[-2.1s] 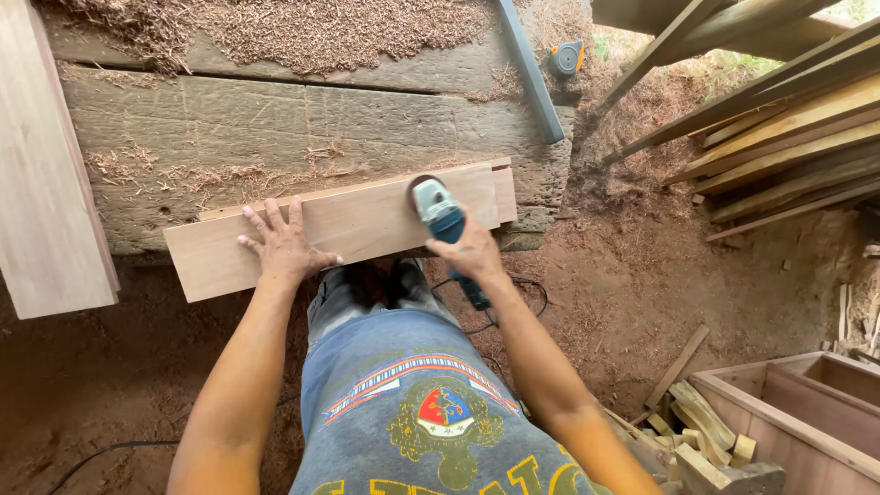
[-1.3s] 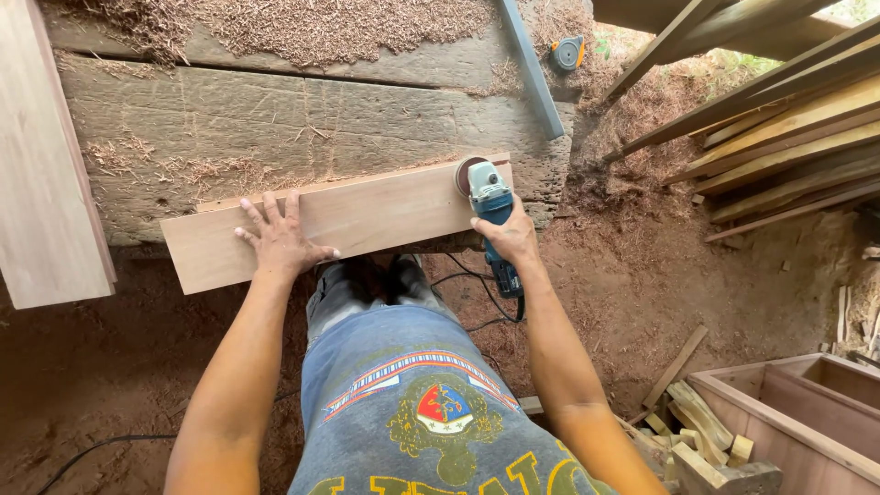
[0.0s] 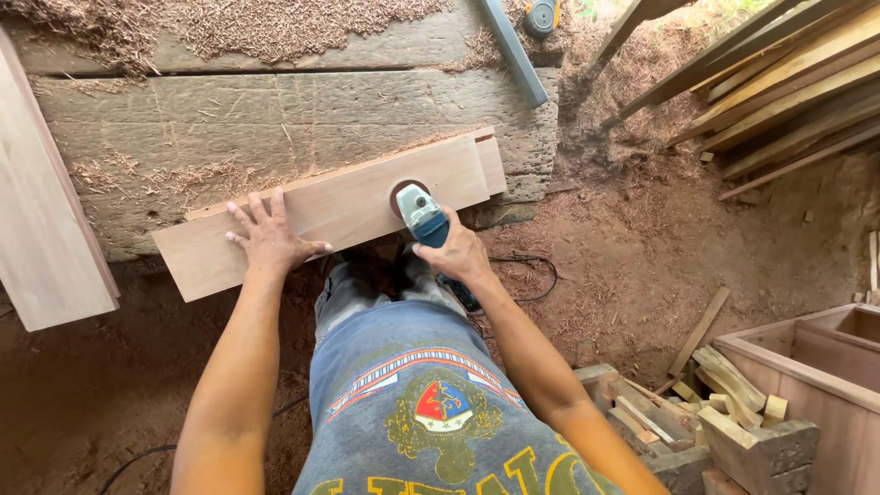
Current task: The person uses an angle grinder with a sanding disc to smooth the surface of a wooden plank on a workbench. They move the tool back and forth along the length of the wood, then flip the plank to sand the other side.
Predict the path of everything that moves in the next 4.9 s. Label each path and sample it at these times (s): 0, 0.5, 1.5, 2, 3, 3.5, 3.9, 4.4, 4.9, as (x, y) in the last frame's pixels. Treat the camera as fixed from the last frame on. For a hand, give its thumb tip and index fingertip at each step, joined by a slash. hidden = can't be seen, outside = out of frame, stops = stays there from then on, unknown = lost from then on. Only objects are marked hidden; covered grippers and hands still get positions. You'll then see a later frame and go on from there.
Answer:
blue and silver angle grinder: (432, 232) (490, 191) (445, 200) (401, 205) (512, 210) (493, 225) (469, 238) (390, 247) (488, 222)
left hand: (330, 251)/(277, 188) (330, 251)/(277, 188) (302, 277)/(274, 188) (303, 275)/(270, 189) stops
right hand: (419, 249)/(443, 205) (470, 200)/(495, 169) (427, 211)/(453, 181) (386, 223)/(409, 174) (493, 212)/(520, 191) (474, 229)/(507, 201) (451, 245)/(486, 212) (381, 268)/(405, 222) (469, 231)/(501, 197)

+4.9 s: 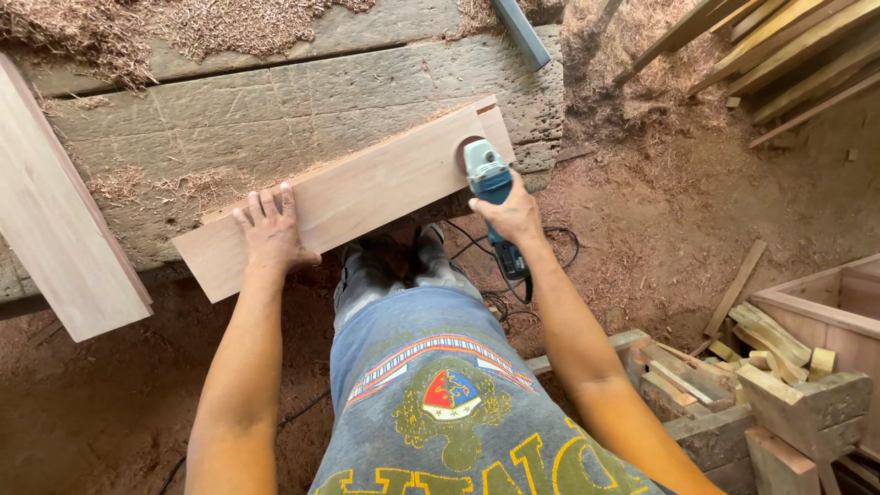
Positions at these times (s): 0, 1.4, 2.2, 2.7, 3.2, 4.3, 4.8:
blue and silver angle grinder: (494, 195) (494, 197) (396, 234) (346, 251) (379, 231) (539, 156) (479, 153)
light wooden plank with a groove on one face: (341, 201) (431, 161) (425, 149) (419, 145) (425, 148) (430, 150) (428, 155)
left hand: (318, 263)/(282, 185) (289, 203)/(292, 163) (293, 181)/(295, 158) (289, 177)/(293, 158) (290, 179)/(295, 162) (314, 237)/(292, 235) (312, 236)/(314, 247)
right hand: (474, 207)/(506, 168) (474, 205)/(507, 170) (375, 245)/(403, 201) (331, 270)/(350, 221) (363, 247)/(388, 200) (519, 154)/(540, 138) (457, 162)/(479, 135)

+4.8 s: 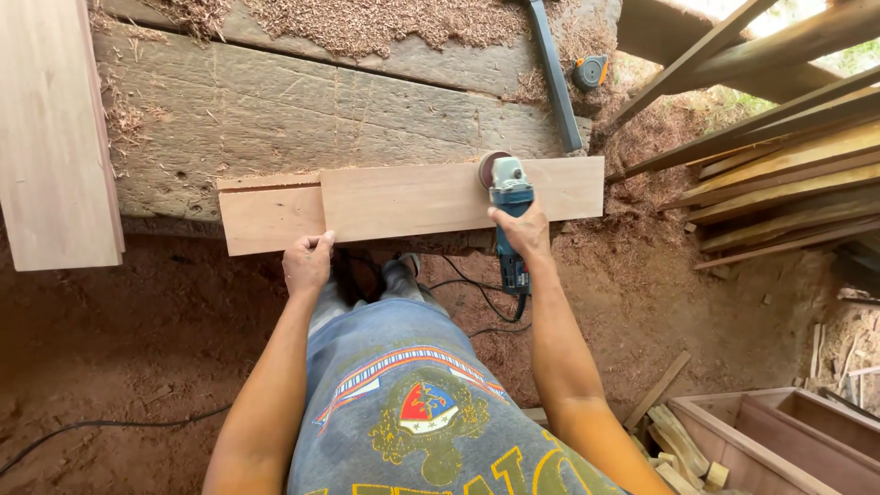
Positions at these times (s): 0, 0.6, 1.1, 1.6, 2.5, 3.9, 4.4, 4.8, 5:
blue and silver angle grinder: (512, 212) (413, 202) (350, 196) (466, 203) (588, 225) (439, 231) (510, 237) (574, 245) (598, 246)
left hand: (330, 233)/(326, 243) (333, 232)/(326, 236) (337, 230)/(331, 236) (350, 234)/(342, 240) (340, 228)/(332, 234) (344, 188)/(335, 161) (344, 223)/(325, 154) stops
right hand: (492, 213)/(515, 196) (394, 214)/(423, 181) (341, 219)/(363, 172) (451, 220)/(482, 187) (578, 217)/(593, 216) (424, 247)/(459, 215) (493, 241)/(526, 219) (557, 241)/(580, 231) (583, 239)/(603, 236)

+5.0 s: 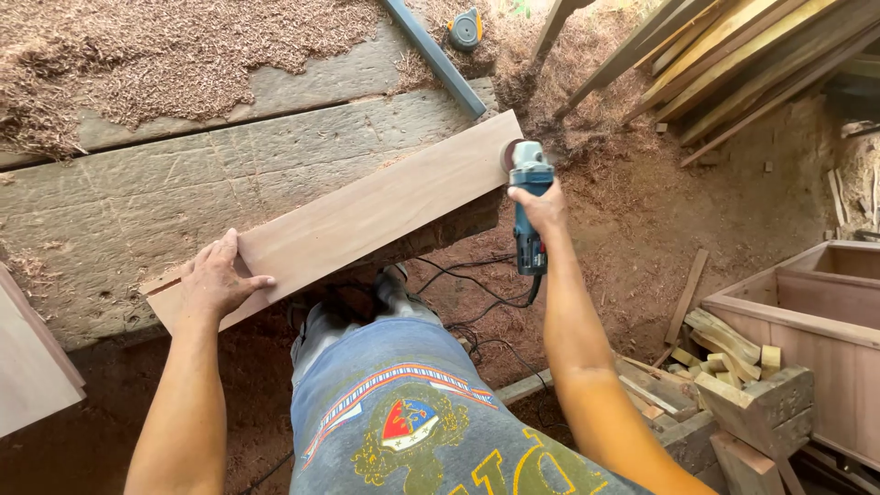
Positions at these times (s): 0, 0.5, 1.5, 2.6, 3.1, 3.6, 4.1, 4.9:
blue and silver angle grinder: (531, 195) (448, 210) (302, 296) (306, 274) (273, 281) (286, 253) (341, 233) (442, 203)
light wooden plank with a groove on one face: (384, 206) (384, 206) (363, 196) (364, 198) (360, 204) (364, 201) (374, 204) (383, 203)
left hand: (276, 284)/(229, 229) (269, 282)/(225, 230) (213, 230)/(228, 235) (299, 322)/(262, 296) (297, 325)/(260, 294) (297, 326)/(257, 294) (299, 326)/(257, 296) (304, 323)/(257, 296)
right hand: (511, 196)/(533, 183) (429, 219)/(455, 188) (290, 318)/(307, 266) (288, 294)/(313, 245) (259, 304)/(276, 248) (270, 274)/(285, 225) (321, 250)/(346, 206) (418, 210)/(443, 185)

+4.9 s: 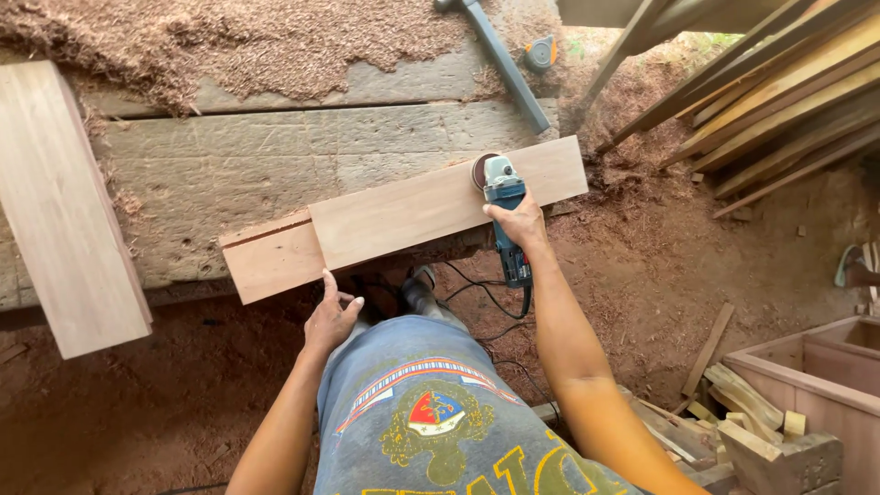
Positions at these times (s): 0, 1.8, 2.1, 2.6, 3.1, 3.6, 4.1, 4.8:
blue and silver angle grinder: (507, 208) (588, 297) (591, 273) (565, 257) (552, 237) (530, 237) (474, 251) (381, 271)
light wooden plank with a groove on one face: (450, 202) hidden (446, 208) (403, 214) (394, 214) (396, 211) stops
right hand: (486, 210)/(509, 193) (579, 291)/(588, 277) (578, 264)/(579, 258) (550, 253)/(566, 243) (537, 230)/(558, 220) (514, 239)/(540, 219) (458, 260)/(485, 226) (377, 291)/(393, 246)

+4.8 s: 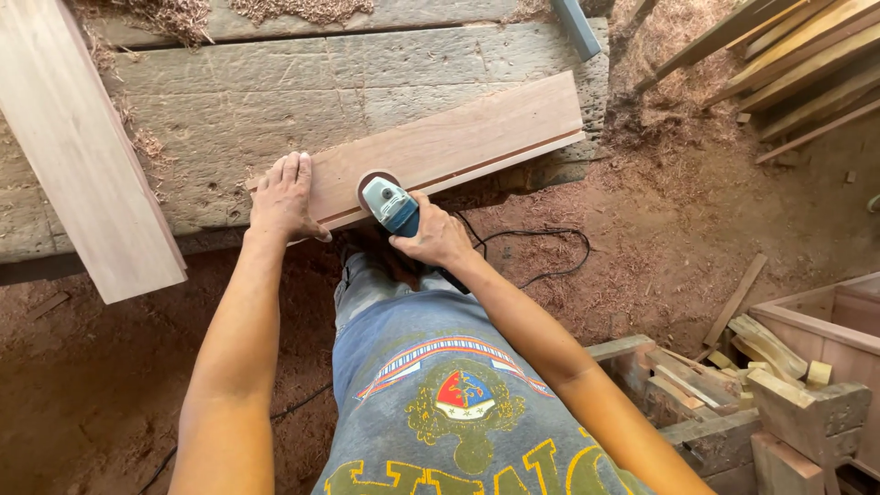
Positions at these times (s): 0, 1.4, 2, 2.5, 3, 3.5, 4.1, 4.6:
blue and silver angle grinder: (401, 219) (609, 170) (586, 151) (533, 156) (423, 177) (520, 151) (580, 139) (577, 165)
light wooden plank with a groove on one face: (424, 154) (418, 162) stops
left hand: (328, 239)/(304, 152) (320, 243)/(300, 156) (324, 240)/(263, 170) stops
right hand: (397, 239)/(414, 192) (585, 168)/(611, 152) (565, 148)/(587, 134) (514, 165)/(539, 138) (419, 197)/(435, 146) (500, 165)/(523, 134) (557, 143)/(583, 120) (559, 165)/(583, 147)

